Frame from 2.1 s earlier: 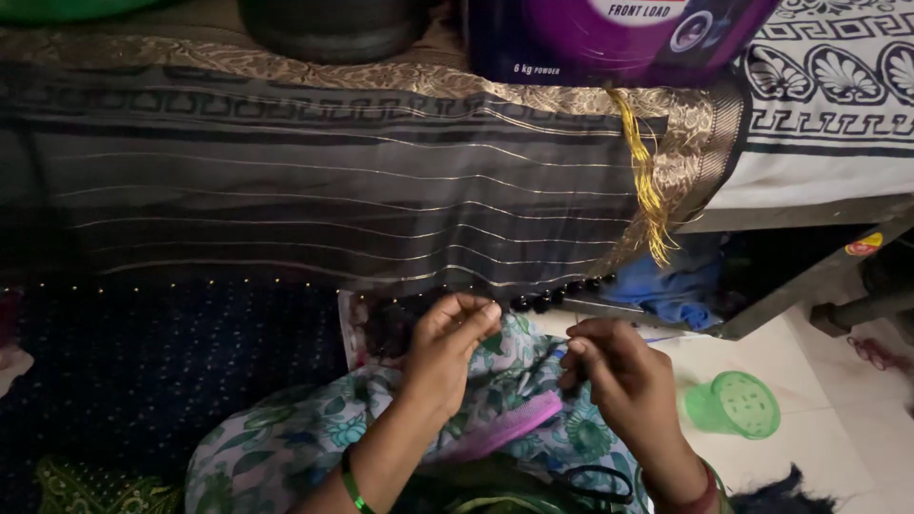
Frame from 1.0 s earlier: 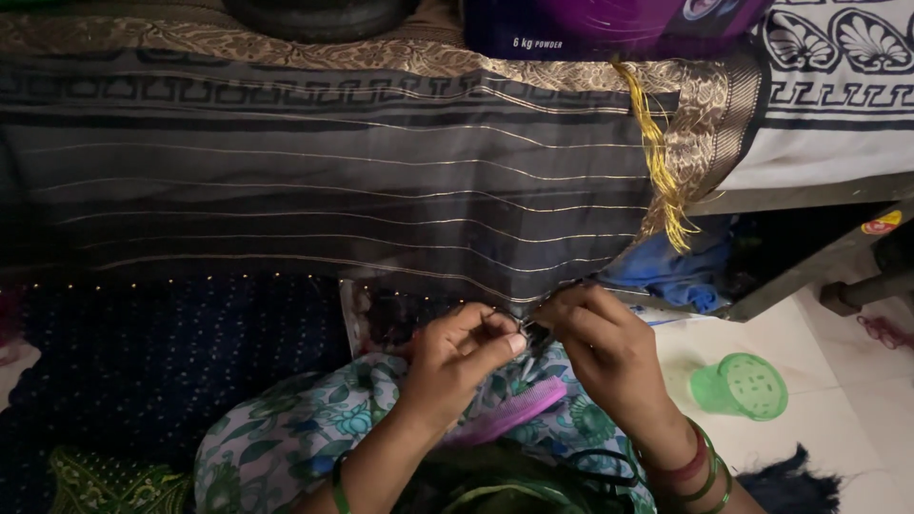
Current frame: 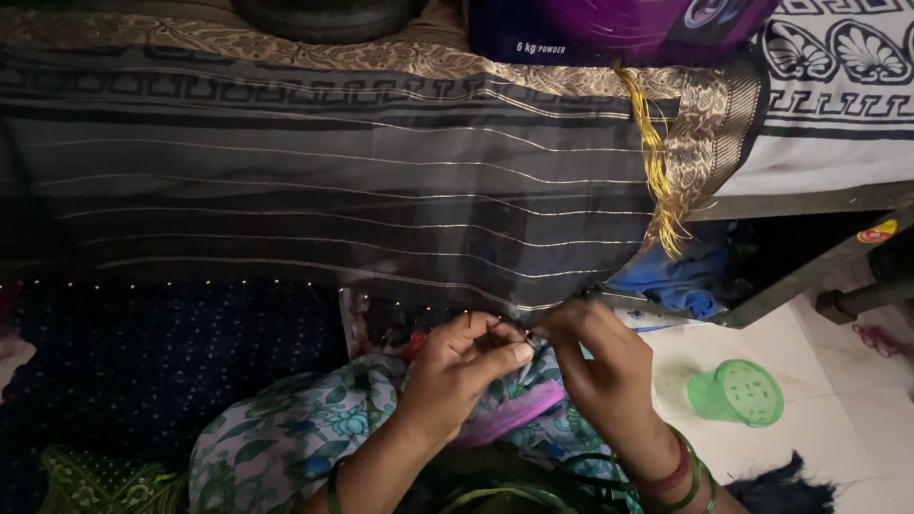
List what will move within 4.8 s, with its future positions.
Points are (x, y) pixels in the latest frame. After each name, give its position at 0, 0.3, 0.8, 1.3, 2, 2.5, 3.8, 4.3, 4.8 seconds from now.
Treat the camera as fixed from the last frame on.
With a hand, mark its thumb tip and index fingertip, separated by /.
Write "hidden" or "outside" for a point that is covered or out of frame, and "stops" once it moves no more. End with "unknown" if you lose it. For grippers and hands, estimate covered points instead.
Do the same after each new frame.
pink plastic comb: (504, 417) (504, 417) (504, 417) (504, 417) (504, 417) (504, 417) (504, 417) (488, 426) (613, 352)
bunch of black threads: (523, 337) (513, 338) (527, 349) (559, 311) (601, 274) (583, 346) (513, 343) (495, 324) (496, 324)
thin metal hook needle: (537, 333) (565, 330) (559, 311) (627, 275) (735, 216) (719, 319) hidden hidden hidden
left hand: (520, 352)/(521, 345) (516, 357)/(523, 347) (533, 303)/(562, 329) (545, 324)/(557, 331) (526, 314)/(541, 321) (513, 343)/(521, 331) (526, 311)/(540, 315) (513, 295)/(530, 308) (512, 303)/(524, 311)
right hand: (554, 329)/(550, 320) (545, 352)/(528, 337) (589, 327)/(589, 319) (599, 308)/(605, 298) (752, 211)/(765, 222) (743, 312)/(730, 317) (533, 340)/(516, 344) (510, 439)/(484, 413) (618, 353)/(582, 327)

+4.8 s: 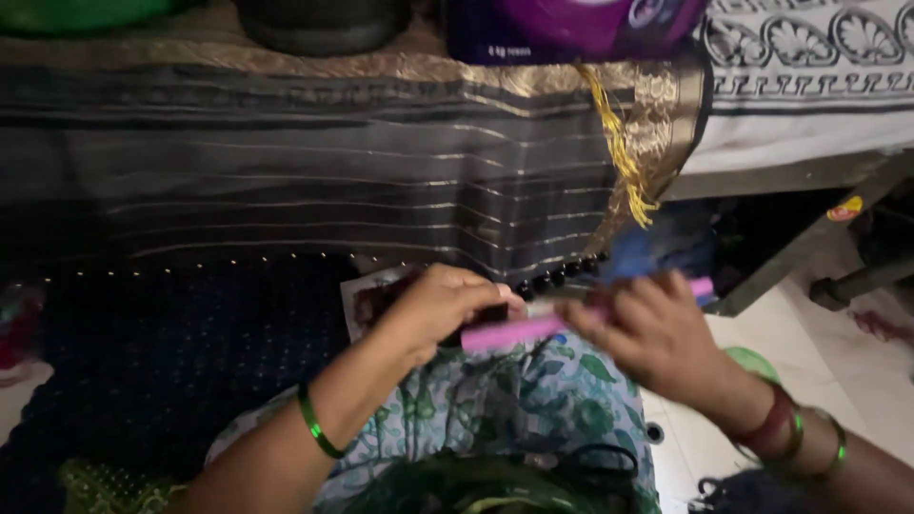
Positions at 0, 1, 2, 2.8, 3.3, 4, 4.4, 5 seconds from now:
pink plastic comb: (586, 314) (577, 343) (473, 422) stops
bunch of black threads: (488, 314) (478, 322) (507, 341) (503, 324) (510, 336) (521, 333) (500, 325) (482, 315)
gold thread strand: hidden hidden hidden hidden (509, 350) (504, 350) (502, 347) (522, 320)
left hand: (502, 293)/(515, 302) (499, 290)/(510, 302) (513, 314)/(524, 316) (505, 302)/(511, 298) (505, 303)/(520, 307) (511, 306)/(527, 313) (505, 302)/(523, 308) (496, 298)/(499, 299)
right hand: (601, 331)/(565, 307) (573, 353)/(565, 344) (519, 321)/(501, 335) (683, 138)/(674, 126) (576, 377)/(568, 374) (534, 361)/(532, 332) (520, 373)/(543, 349) (555, 338)/(544, 324)

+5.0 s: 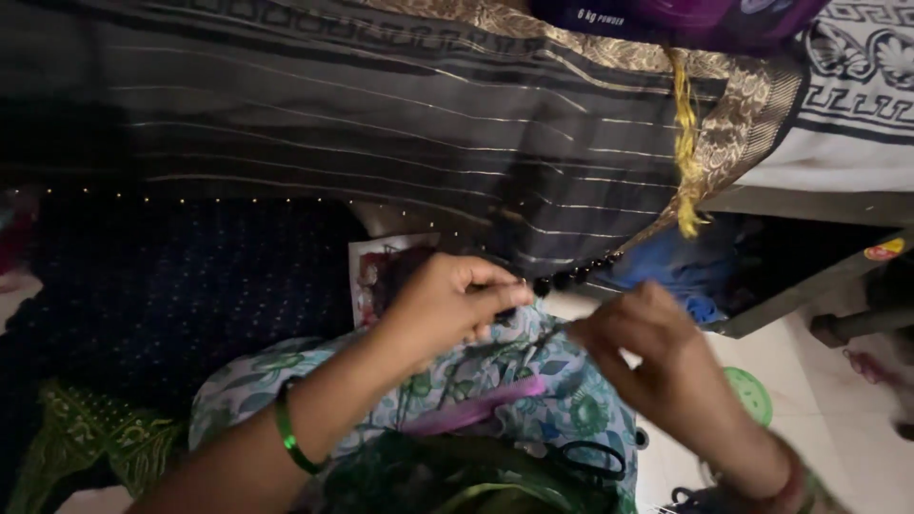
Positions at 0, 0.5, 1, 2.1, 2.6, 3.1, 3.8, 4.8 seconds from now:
bunch of black threads: (506, 311) (479, 292) (475, 295) (467, 295) (465, 304) (472, 296) (487, 299) (508, 302)
gold thread strand: (548, 323) hidden hidden hidden hidden (518, 283) (523, 284) (513, 282)
left hand: (524, 296)/(524, 297) (503, 290)/(506, 276) (505, 287)/(499, 276) (496, 288)/(485, 277) (502, 303)/(493, 287) (506, 296)/(508, 289) (522, 302)/(513, 297) (497, 273)/(493, 285)
right hand: (583, 347)/(575, 331) (508, 279)/(486, 262) (508, 252)/(495, 216) (514, 260)/(498, 244) (536, 310)/(495, 294) (533, 282)/(534, 280) (533, 290)/(526, 287) (528, 289)/(528, 289)

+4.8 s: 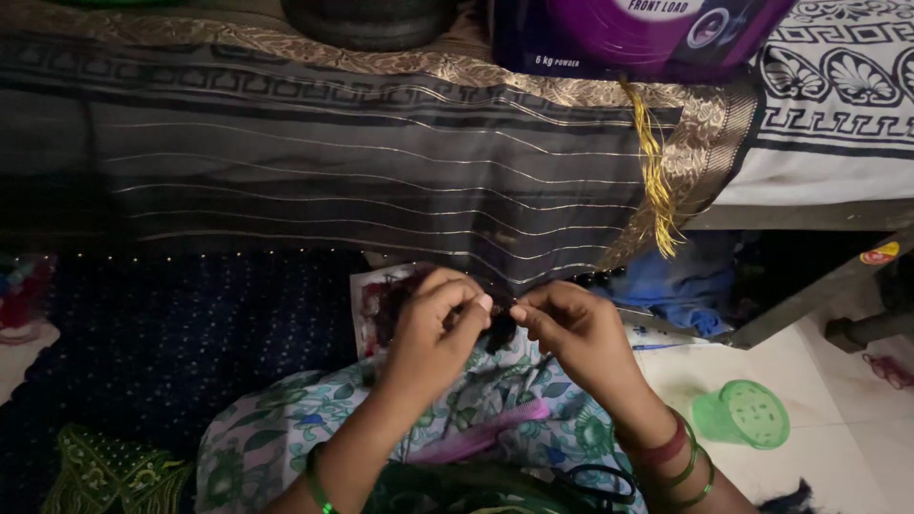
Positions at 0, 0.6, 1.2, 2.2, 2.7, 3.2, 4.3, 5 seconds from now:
bunch of black threads: (498, 328) (504, 324) (509, 320) (514, 338) (528, 356) (484, 337) (502, 339) (522, 344)
left hand: (487, 301)/(484, 313) (500, 315)/(500, 308) (514, 338)/(515, 323) (510, 333)/(509, 332) (506, 333)/(509, 334) (502, 335)/(495, 326) (502, 331)/(500, 331) (514, 338)/(513, 334)
right hand: (519, 315)/(520, 315) (518, 315)/(522, 310) (555, 333)/(526, 309) (529, 347)/(522, 323) (540, 348)/(521, 321) (545, 325)/(489, 300) (510, 332)/(511, 305) (536, 350)/(527, 324)

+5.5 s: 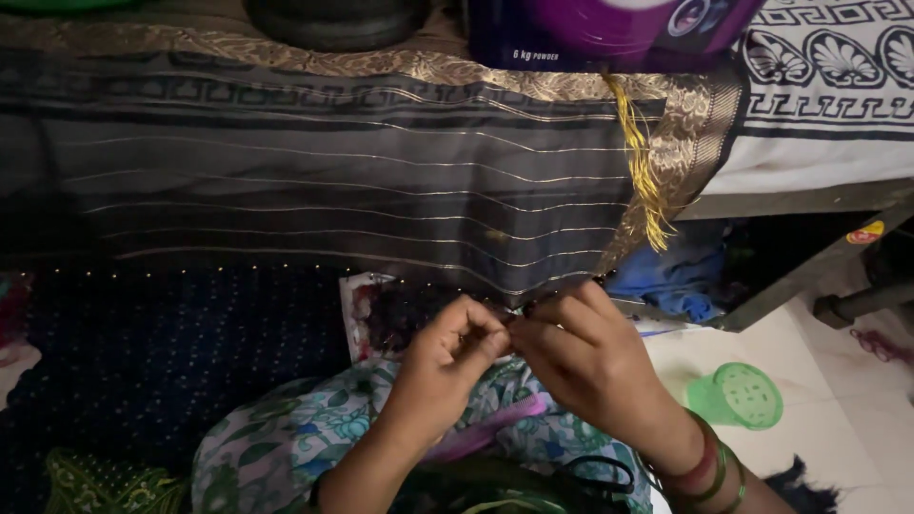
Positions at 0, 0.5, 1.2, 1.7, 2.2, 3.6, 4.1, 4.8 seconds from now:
bunch of black threads: (511, 340) (509, 329) (522, 344) (510, 333) (513, 312) (481, 332) (526, 352) (502, 315)
gold thread strand: hidden hidden hidden (512, 324) (520, 315) (533, 333) (535, 328) (512, 319)
left hand: (504, 340)/(499, 338) (508, 341)/(503, 338) (502, 348)/(527, 305) (492, 322)/(486, 325) (507, 320)/(504, 321) (527, 341)/(522, 332) (509, 315)/(501, 322) (503, 340)/(500, 338)
right hand: (521, 349)/(513, 329) (536, 348)/(525, 335) (530, 346)/(529, 347) (548, 338)/(522, 325) (539, 339)/(533, 314) (542, 357)/(536, 326) (565, 322)/(575, 325) (515, 377)/(514, 367)

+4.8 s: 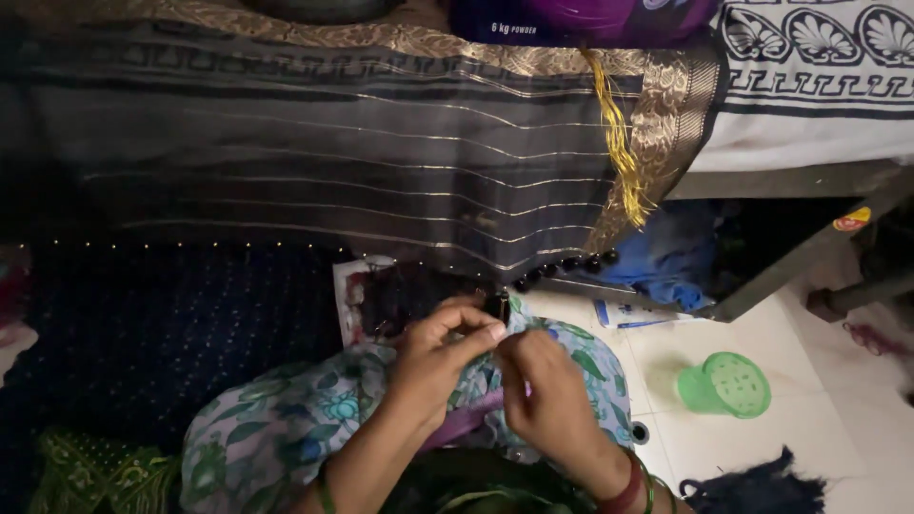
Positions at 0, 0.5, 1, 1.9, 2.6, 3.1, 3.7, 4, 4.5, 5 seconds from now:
large black-handled scissors: (546, 465) (545, 465) (563, 446) (622, 381) (629, 331) (632, 315) (609, 301) (580, 291) (565, 287) (583, 314)
bunch of black threads: (494, 308) (474, 304) (483, 298) (469, 310) (483, 290) (481, 287) (484, 290) (483, 290) (479, 292) (467, 306)
gold thread strand: (504, 313) (488, 302) hidden hidden hidden hidden hidden hidden hidden hidden
left hand: (495, 334)/(493, 331) (484, 323)/(476, 320) (470, 291)/(464, 294) (480, 267)/(483, 257) (483, 272)/(488, 255) (484, 270)/(494, 268) (487, 276)/(489, 272) (486, 280)/(487, 285) (481, 281)/(489, 283) (463, 297)/(473, 298)
right hand: (507, 370)/(505, 360) (594, 480)/(587, 463) unknown

